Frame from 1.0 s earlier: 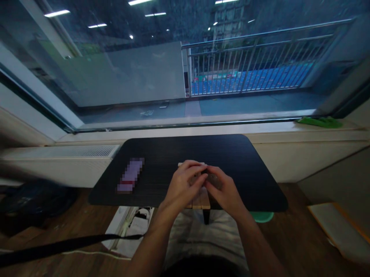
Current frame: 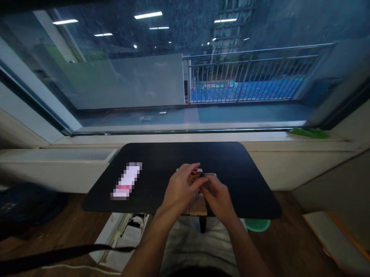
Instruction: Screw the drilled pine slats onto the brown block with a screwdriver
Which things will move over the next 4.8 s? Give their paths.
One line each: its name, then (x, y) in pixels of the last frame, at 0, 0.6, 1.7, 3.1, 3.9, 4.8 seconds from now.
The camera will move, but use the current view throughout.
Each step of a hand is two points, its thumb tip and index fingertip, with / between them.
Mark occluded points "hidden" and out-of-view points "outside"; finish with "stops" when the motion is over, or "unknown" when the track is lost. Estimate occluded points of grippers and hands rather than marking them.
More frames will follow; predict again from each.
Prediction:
left hand: (202, 177)/(201, 167) (203, 178)/(204, 173) (200, 179)/(202, 173) (199, 180)/(204, 172) (202, 179)/(201, 172) (201, 181)/(203, 175)
right hand: (201, 184)/(197, 179) (215, 185)/(210, 177) (214, 187)/(207, 181) stops

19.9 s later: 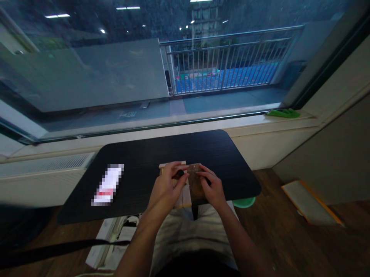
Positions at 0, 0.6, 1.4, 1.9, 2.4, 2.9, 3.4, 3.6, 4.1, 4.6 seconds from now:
left hand: (185, 174)/(183, 166) (184, 180)/(183, 179) (184, 180)/(185, 173) (185, 180)/(185, 172) (185, 180)/(186, 173) (185, 180)/(182, 181) (184, 180)/(179, 185) stops

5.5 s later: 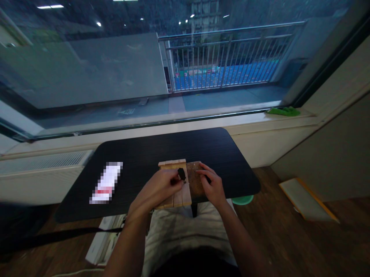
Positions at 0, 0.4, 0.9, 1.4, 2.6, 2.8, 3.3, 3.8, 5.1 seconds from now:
left hand: (181, 182)/(181, 187) (188, 180)/(183, 184) (185, 178)/(181, 182) (183, 178)/(179, 184) (183, 181)/(180, 187) (182, 181)/(180, 188) (183, 181)/(181, 188) (185, 180)/(184, 188) (163, 173)/(162, 167)
right hand: (201, 175)/(195, 172) (201, 175)/(195, 172) (202, 175)/(195, 172) (201, 175)/(195, 172) (202, 175)/(195, 172) (202, 174)/(195, 172) (202, 175)/(195, 172) (193, 177)/(187, 166) (187, 170)/(174, 164)

